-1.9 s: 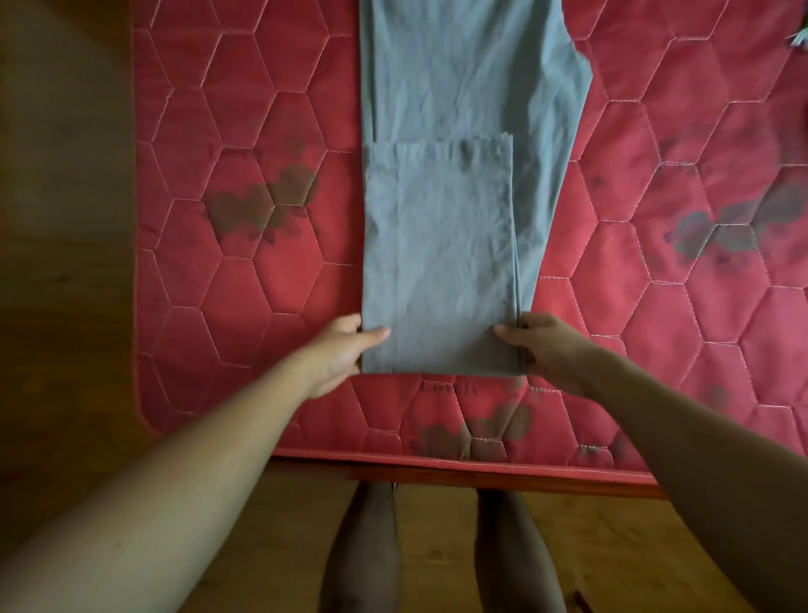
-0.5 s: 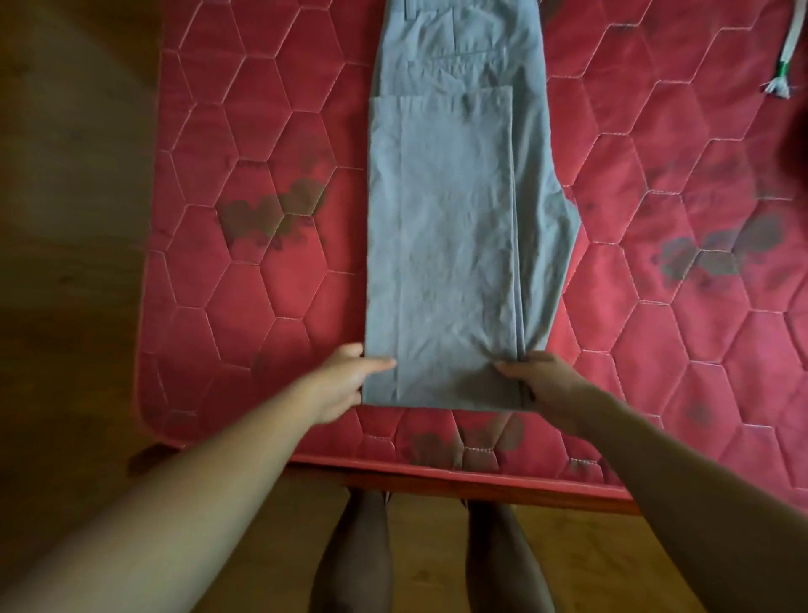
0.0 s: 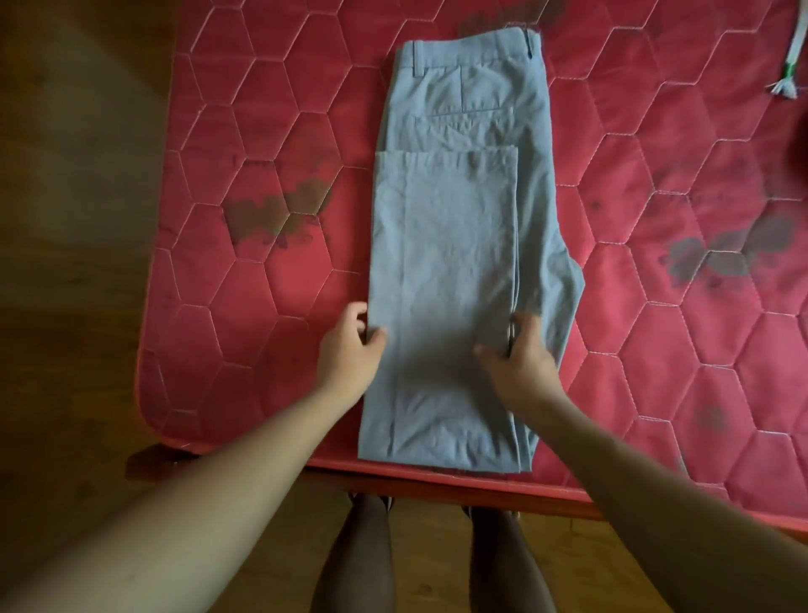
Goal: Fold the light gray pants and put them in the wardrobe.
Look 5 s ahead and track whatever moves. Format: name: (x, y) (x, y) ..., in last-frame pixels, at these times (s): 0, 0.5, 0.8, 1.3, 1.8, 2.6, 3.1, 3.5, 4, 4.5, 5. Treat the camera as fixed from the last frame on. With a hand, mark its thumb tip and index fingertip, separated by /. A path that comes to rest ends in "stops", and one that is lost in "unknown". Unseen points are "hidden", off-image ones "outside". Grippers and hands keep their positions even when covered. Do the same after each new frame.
left hand: (381, 328)/(370, 310) (394, 218)/(403, 182) (440, 203)/(441, 157) (446, 129)/(439, 82) (453, 258)/(460, 212) (460, 286)/(462, 239) (460, 287)/(462, 240) (461, 286)/(464, 239) (463, 290)/(464, 243) (405, 173)/(403, 162) (406, 66)/(387, 23)
right hand: (485, 345)/(507, 319) (508, 234)/(505, 199) (462, 203)/(477, 158) (458, 127)/(476, 78) (479, 263)/(495, 212) (571, 301)/(564, 288) (562, 267)/(556, 244) (593, 276)/(573, 243) (485, 271)/(518, 218) (494, 190)/(496, 182) (513, 74)/(536, 23)

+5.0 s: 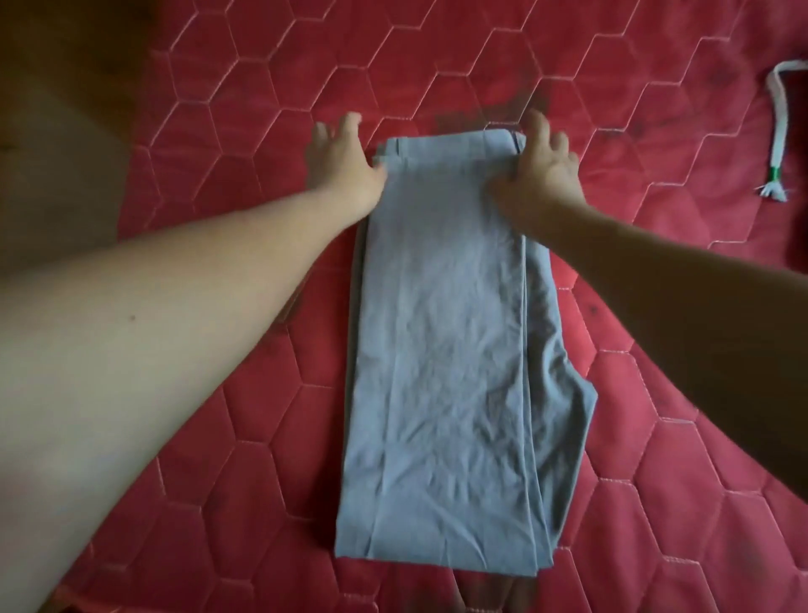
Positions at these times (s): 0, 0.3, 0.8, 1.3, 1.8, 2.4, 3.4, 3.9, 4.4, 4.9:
light gray pants: (452, 348) (453, 337) (453, 337) (453, 337) (450, 350) (453, 282) (446, 349) (440, 351) (440, 351) (448, 549)
left hand: (382, 169)/(363, 126) (421, 419)/(418, 366) (401, 513)/(404, 458) (326, 512)/(371, 485) (330, 480)/(350, 462) (370, 329)/(376, 314) (354, 365)/(327, 317) (396, 411)/(401, 356) (414, 297)/(408, 244) (385, 457)/(388, 433)
right hand: (497, 182)/(519, 132) (455, 401)/(470, 340) (455, 542)/(463, 473) (546, 548)/(519, 503) (555, 488)/(542, 472) (506, 352)/(498, 349) (530, 372)/(548, 350) (448, 404)/(464, 336) (432, 303)/(447, 251) (496, 470)/(497, 425)

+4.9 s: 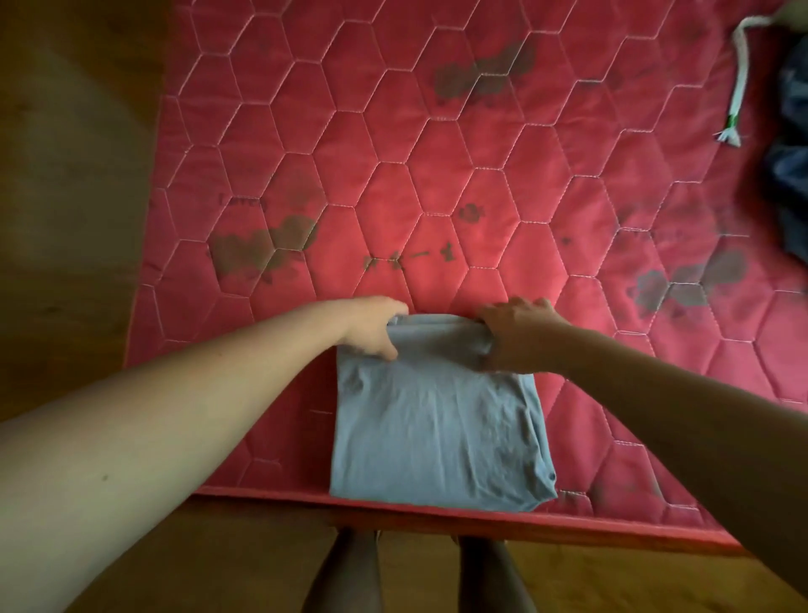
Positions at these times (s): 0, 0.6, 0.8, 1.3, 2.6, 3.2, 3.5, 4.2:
light gray pants: (439, 415) (472, 138) (455, 258) (454, 258) (449, 265) hidden hidden hidden
left hand: (389, 354)/(392, 335) (373, 235)/(394, 196) (403, 353)/(402, 311) (433, 261)/(429, 219) (399, 264)/(401, 219) unknown
right hand: (480, 366)/(483, 333) (549, 227)/(545, 196) (484, 377)/(491, 332) (437, 268)/(457, 221) (498, 281)/(497, 243) unknown

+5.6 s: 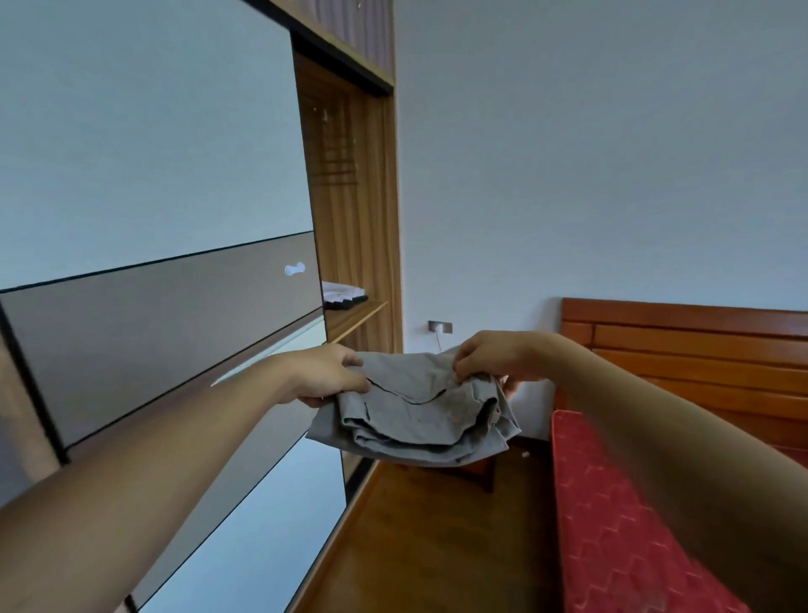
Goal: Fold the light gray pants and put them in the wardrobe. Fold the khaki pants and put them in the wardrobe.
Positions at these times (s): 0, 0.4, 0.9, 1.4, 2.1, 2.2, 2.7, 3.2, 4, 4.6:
light gray pants: (414, 407) (438, 345) (444, 306) (436, 296) (358, 297) (350, 297) (303, 309) (274, 325) (266, 334) (266, 334)
left hand: (373, 385)/(365, 362) (411, 327)/(409, 315) (426, 294)/(423, 287) (424, 288)/(419, 283) (352, 295)/(338, 293) (345, 296)/(329, 295) (290, 313)/(283, 312) (267, 329)/(261, 332) (264, 333)/(252, 338) (325, 328)/(313, 332)
right hand: (458, 378)/(455, 377) (467, 325)/(467, 325) (462, 292)/(463, 292) (450, 284)/(448, 284) (367, 286)/(362, 286) (360, 287)/(355, 286) (314, 300)/(304, 298) (284, 321)/(275, 319) (267, 329)/(257, 329) (327, 319)/(320, 322)

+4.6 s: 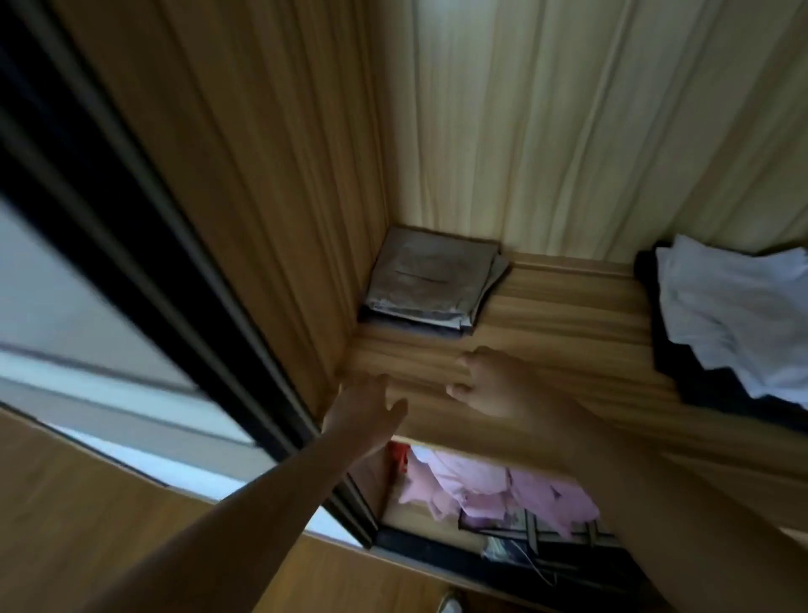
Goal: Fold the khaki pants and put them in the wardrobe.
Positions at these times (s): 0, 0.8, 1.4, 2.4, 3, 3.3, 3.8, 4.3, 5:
left hand: (402, 400)/(388, 375) outside outside outside unknown
right hand: (447, 387)/(461, 368) outside outside outside outside unknown

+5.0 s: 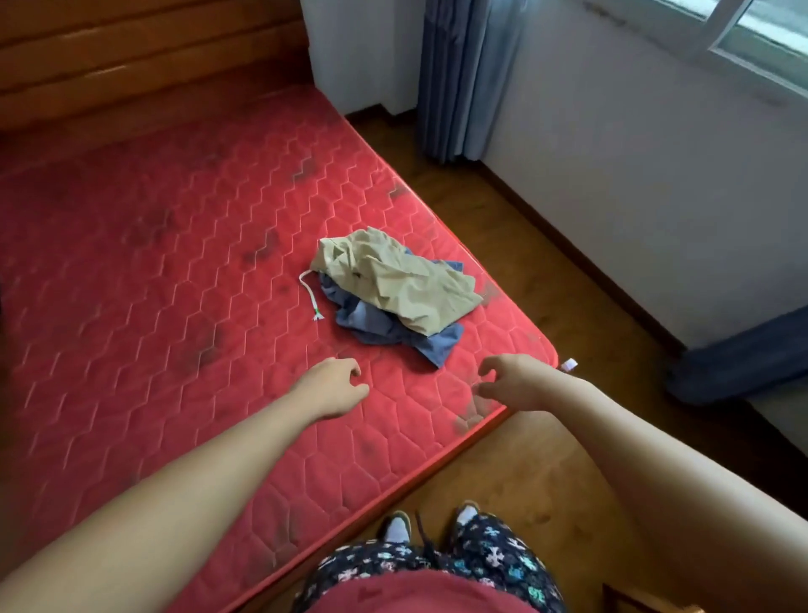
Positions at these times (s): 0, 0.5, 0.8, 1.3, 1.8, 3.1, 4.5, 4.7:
khaki pants: (394, 281) (394, 281) (394, 281) (399, 283) (408, 320) (399, 334) (282, 249) (240, 191)
left hand: (366, 386)/(358, 374) (397, 303)/(383, 298) (391, 284)/(373, 274) (396, 310)/(381, 298) (403, 373)/(398, 368) (382, 397)/(375, 397) (76, 262)/(82, 256) outside
right hand: (474, 387)/(479, 372) (461, 292)/(461, 285) (433, 282)/(433, 269) (421, 300)/(423, 301) (426, 345)/(429, 346) (366, 304)/(340, 303) (309, 111)/(326, 116) outside

